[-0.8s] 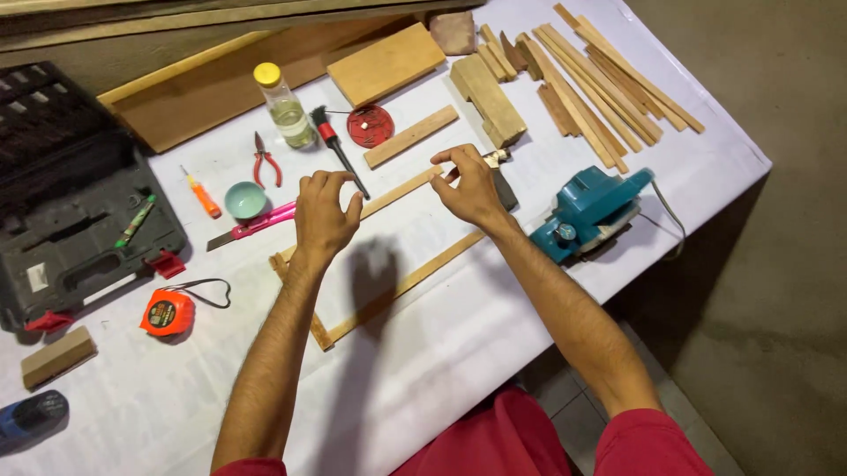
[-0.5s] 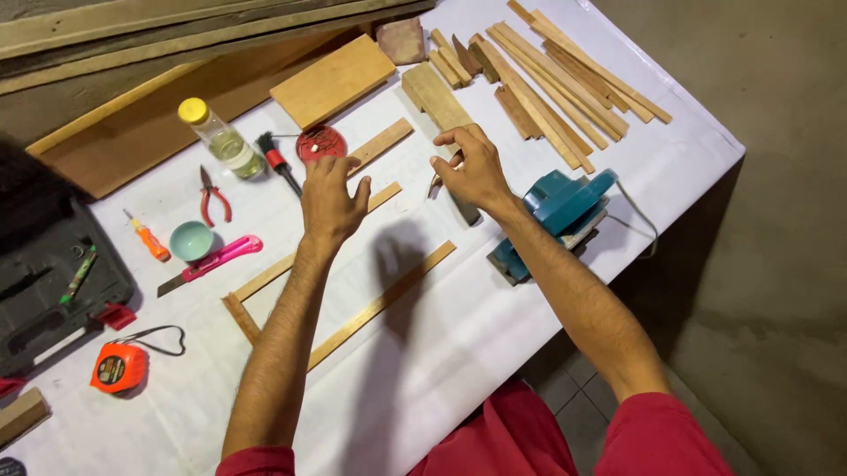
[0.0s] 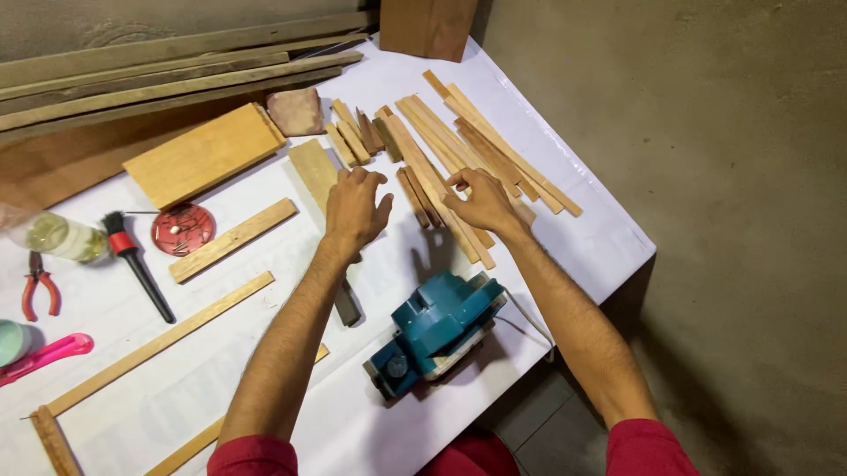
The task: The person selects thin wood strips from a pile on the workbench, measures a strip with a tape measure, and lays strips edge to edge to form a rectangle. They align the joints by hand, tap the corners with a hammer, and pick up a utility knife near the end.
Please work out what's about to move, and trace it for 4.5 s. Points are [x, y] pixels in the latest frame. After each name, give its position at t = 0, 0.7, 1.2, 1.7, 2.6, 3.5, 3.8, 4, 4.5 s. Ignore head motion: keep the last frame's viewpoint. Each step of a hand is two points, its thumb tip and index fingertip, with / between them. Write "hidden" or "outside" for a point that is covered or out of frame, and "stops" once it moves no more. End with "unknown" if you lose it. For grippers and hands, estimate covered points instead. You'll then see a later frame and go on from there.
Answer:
thin light wood strip: [449, 141] [449, 141] [455, 131] [451, 113] [213, 204] outside outside outside outside
left hand: [388, 197]/[383, 182] [454, 180]/[449, 149] [453, 185]/[449, 152] [460, 164]/[448, 137] [230, 210]/[228, 208] outside outside outside outside
right hand: [445, 198]/[451, 185] [479, 165]/[483, 150] [482, 160]/[484, 151] [485, 156]/[483, 149] [313, 243]/[301, 211] outside/[34, 455] outside outside outside

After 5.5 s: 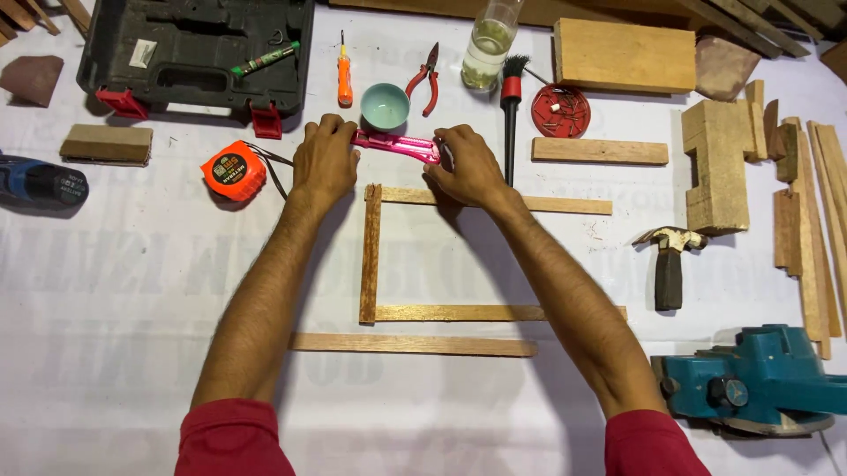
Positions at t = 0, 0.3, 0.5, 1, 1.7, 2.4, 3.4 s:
pink utility knife: [390, 144] [387, 150] [391, 152] [400, 127] [495, 149] [489, 152] [514, 223]
left hand: [357, 155]/[353, 128] [354, 142]/[351, 129] [355, 141]/[355, 115] [360, 88]/[381, 60] [505, 134]/[509, 106] [523, 140]/[518, 137] [530, 261]/[534, 250]
right hand: [427, 168]/[437, 134] [422, 157]/[431, 135] [426, 152]/[435, 134] [423, 164]/[436, 144] [529, 162]/[500, 172] [537, 179]/[507, 192] [557, 260]/[526, 283]

